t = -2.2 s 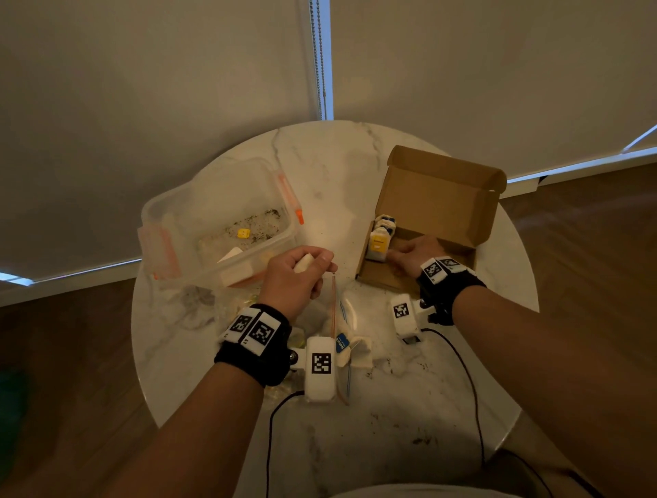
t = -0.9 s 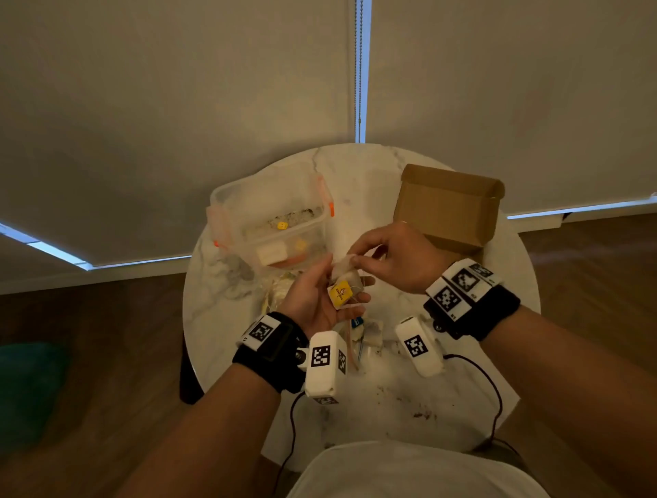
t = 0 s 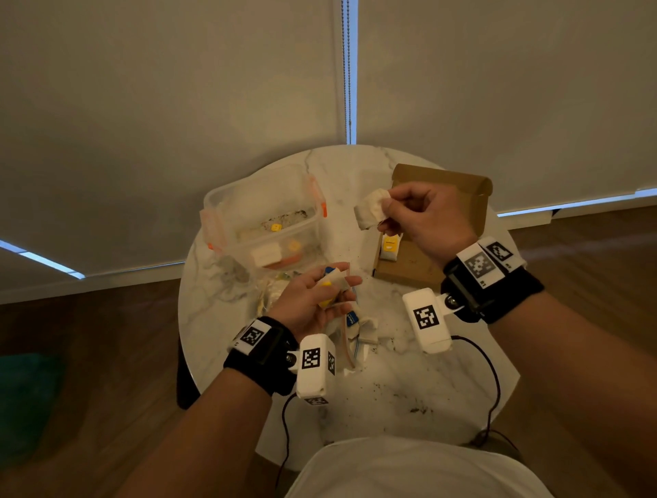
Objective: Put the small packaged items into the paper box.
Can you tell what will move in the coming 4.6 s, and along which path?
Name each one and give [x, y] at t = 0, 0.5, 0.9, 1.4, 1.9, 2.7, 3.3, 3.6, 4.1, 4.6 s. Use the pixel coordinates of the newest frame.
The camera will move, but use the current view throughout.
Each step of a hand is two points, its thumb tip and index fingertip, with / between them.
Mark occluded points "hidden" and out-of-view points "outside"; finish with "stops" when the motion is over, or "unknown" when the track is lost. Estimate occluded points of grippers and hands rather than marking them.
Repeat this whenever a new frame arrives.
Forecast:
white tea bag with yellow tag: [331, 284] [311, 268] [314, 247] [335, 241] [331, 240] [318, 237] [312, 225] [316, 222] [333, 233] [339, 237]
white tea bag with blue tag: [372, 209] [379, 220] [369, 229] [356, 234] [349, 237] [345, 245] [348, 226] [352, 221] [354, 218] [359, 224]
left hand: [340, 289]/[347, 269] [321, 273]/[323, 271] [327, 247]/[327, 227] [358, 242]/[352, 220] [348, 236]/[349, 220] [339, 227]/[346, 227] [338, 214]/[342, 214] [342, 210]/[349, 208] [341, 208]/[345, 203] [348, 215]/[354, 211]
right hand: [386, 202]/[381, 202] [388, 212]/[384, 211] [379, 220]/[375, 220] [356, 228]/[356, 228] [355, 241]/[349, 227] [350, 252]/[356, 245] [354, 259]/[357, 256] [351, 281]/[347, 280] [359, 290]/[357, 284] [361, 272]/[356, 277]

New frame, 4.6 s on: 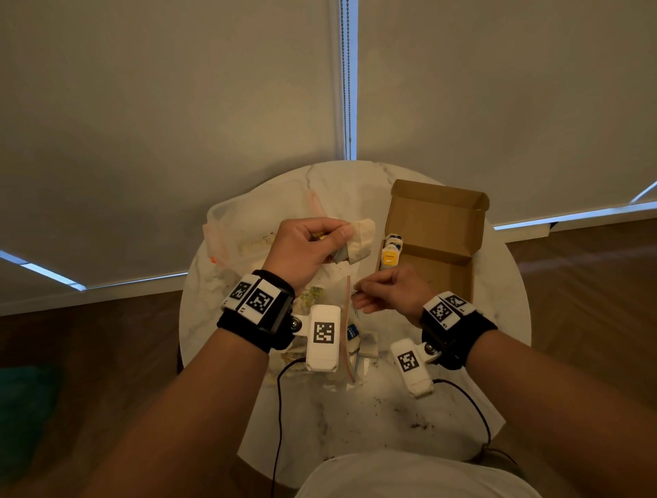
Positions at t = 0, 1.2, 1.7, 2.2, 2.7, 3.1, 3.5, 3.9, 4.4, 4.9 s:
white tea bag with yellow tag: [340, 253] [334, 271] [341, 274] [339, 265] [347, 262] hidden hidden hidden hidden hidden
white tea bag with blue tag: [359, 239] [358, 259] [372, 266] [378, 264] [357, 276] [358, 273] [360, 267] [386, 239] [388, 269] [389, 266]
left hand: [348, 231]/[355, 227] [349, 259]/[355, 258] [341, 263]/[358, 258] [341, 264]/[341, 256] [349, 268]/[348, 257] [350, 268]/[354, 257] [361, 280]/[356, 262] [356, 261]/[354, 249] [353, 256]/[356, 254] [344, 255]/[349, 253]
right hand: [361, 286]/[356, 291] [367, 256]/[362, 241] [378, 263]/[380, 261] [385, 260]/[387, 256] [366, 268]/[362, 252] [366, 268]/[361, 257] [367, 264]/[368, 259] [393, 238]/[396, 232] [391, 270]/[394, 266] [394, 268]/[396, 271]

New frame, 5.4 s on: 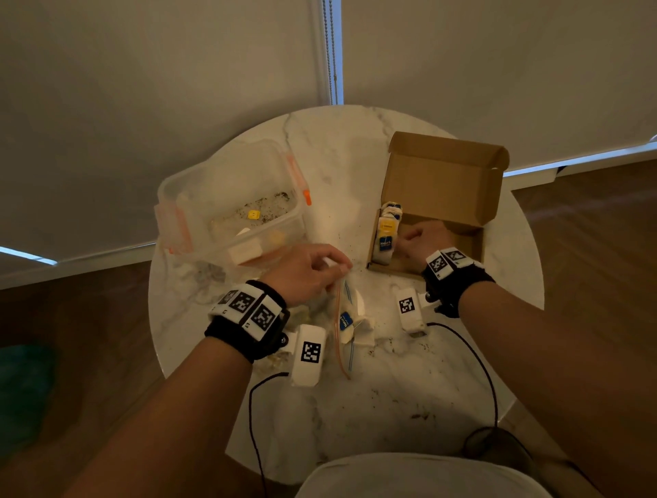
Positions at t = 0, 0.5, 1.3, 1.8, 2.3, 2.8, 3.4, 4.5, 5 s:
plain white tea bag: hidden hidden [378, 300] [378, 309] [367, 297] [374, 277] [362, 276] [362, 280] [400, 250]
beige tea bag: hidden hidden [364, 281] [353, 272] [329, 264] [317, 262] [327, 287] hidden [310, 253]
clear zip bag of tea bags: [310, 313] [285, 296] [286, 298] [312, 311] stops
left hand: [345, 264]/[351, 264] [336, 317]/[337, 302] [342, 323]/[340, 320] [332, 240]/[358, 260] [342, 267]/[353, 261] [322, 257]/[330, 254] [338, 255]/[344, 255] [349, 259]/[349, 264] [337, 246]/[339, 252]
right hand: [397, 238]/[400, 243] [341, 305]/[353, 304] [375, 288]/[378, 286] [372, 285]/[372, 285] [368, 271]/[371, 267] [380, 279]/[384, 260] [370, 274]/[382, 266] [369, 264]/[375, 258] [403, 241]/[400, 233]

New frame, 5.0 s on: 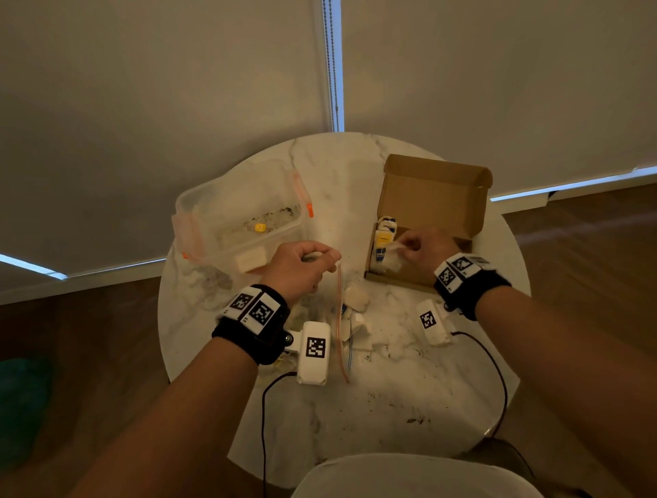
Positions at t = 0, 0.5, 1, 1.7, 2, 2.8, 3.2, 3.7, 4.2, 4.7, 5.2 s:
plain white tea bag: [394, 257] [404, 246] [405, 241] [404, 238] [403, 236] [406, 230] stops
beige tea bag: [312, 256] [317, 256] hidden hidden hidden [332, 265] [334, 283] [349, 283] [348, 269] [389, 219] [403, 247]
left hand: [336, 250]/[338, 255] [336, 250]/[339, 255] [340, 253]/[342, 258] [340, 253]/[342, 256] [338, 252]/[341, 256] [335, 259]/[338, 251] [332, 268]/[342, 271] [339, 272]/[341, 268] [336, 262]/[339, 259] [333, 263]/[335, 256] [333, 264]/[341, 261]
right hand: [398, 250]/[395, 243] [410, 238]/[410, 235] [412, 238]/[411, 244] [416, 232]/[423, 236] [414, 230]/[413, 228] [346, 291]/[329, 266] [343, 286]/[337, 279] [351, 273]/[350, 264] [349, 273]/[350, 267] [391, 222]/[394, 220] [407, 255]/[408, 253]

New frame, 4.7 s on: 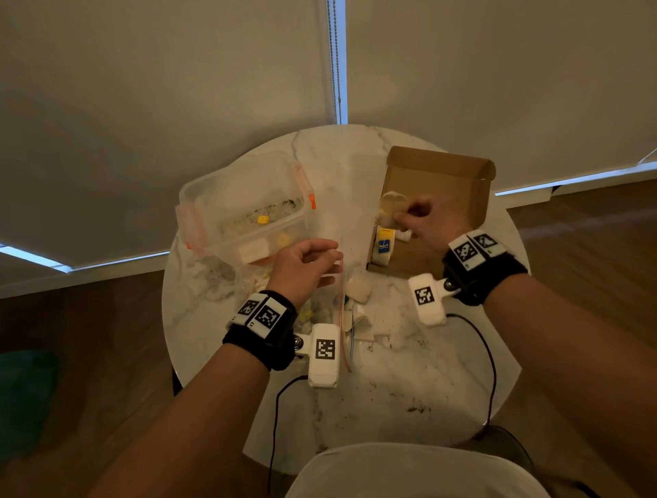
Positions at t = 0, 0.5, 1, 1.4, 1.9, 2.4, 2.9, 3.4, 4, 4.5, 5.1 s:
beige tea bag: [391, 209] [405, 238] stops
clear zip bag of tea bags: [315, 310] [315, 310] [315, 310] [295, 298] [289, 299] [291, 301] [295, 305] [272, 311] stops
bunch of tea bags with green tag: hidden hidden hidden hidden hidden hidden [357, 291] [354, 257] [346, 273] [337, 286] [340, 283]
left hand: [335, 253]/[338, 246] [336, 255]/[343, 251] [331, 259]/[339, 257] [343, 315]/[342, 306] [306, 318]/[305, 330] [307, 316]/[307, 328] [323, 312]/[323, 306] [373, 310]/[367, 277] [359, 297]/[361, 265] [346, 273]/[358, 269] [341, 269]/[357, 267]
right hand: [393, 212]/[397, 211] [409, 247]/[410, 245] [403, 241]/[413, 246] [381, 253]/[378, 251] [332, 347]/[313, 321] [330, 325]/[317, 313] [355, 302]/[346, 290] [350, 268]/[341, 249] [340, 281]/[333, 264] [340, 295]/[335, 277] [358, 283]/[363, 279]

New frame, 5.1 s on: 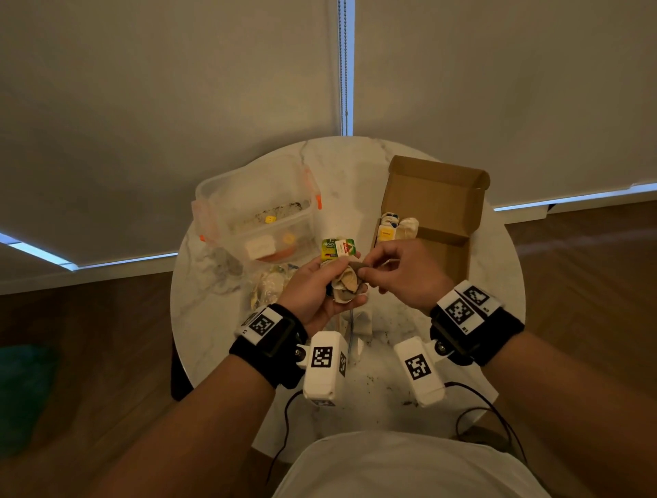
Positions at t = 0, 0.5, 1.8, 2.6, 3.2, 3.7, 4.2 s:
bunch of tea bags with green tag: [343, 271] [345, 269] [339, 270] [329, 264] [335, 253] [327, 250] [329, 250]
left hand: [345, 258]/[359, 257] [344, 259]/[357, 257] [344, 276]/[342, 281] [333, 240]/[346, 264] [334, 237]/[332, 247] [322, 231]/[326, 247] [328, 237]/[336, 246]
right hand: [360, 271]/[364, 268] [361, 268]/[359, 261] [355, 272]/[351, 266] [366, 252]/[359, 244] [364, 255]/[355, 253] [331, 277]/[329, 262] [330, 266]/[336, 254]

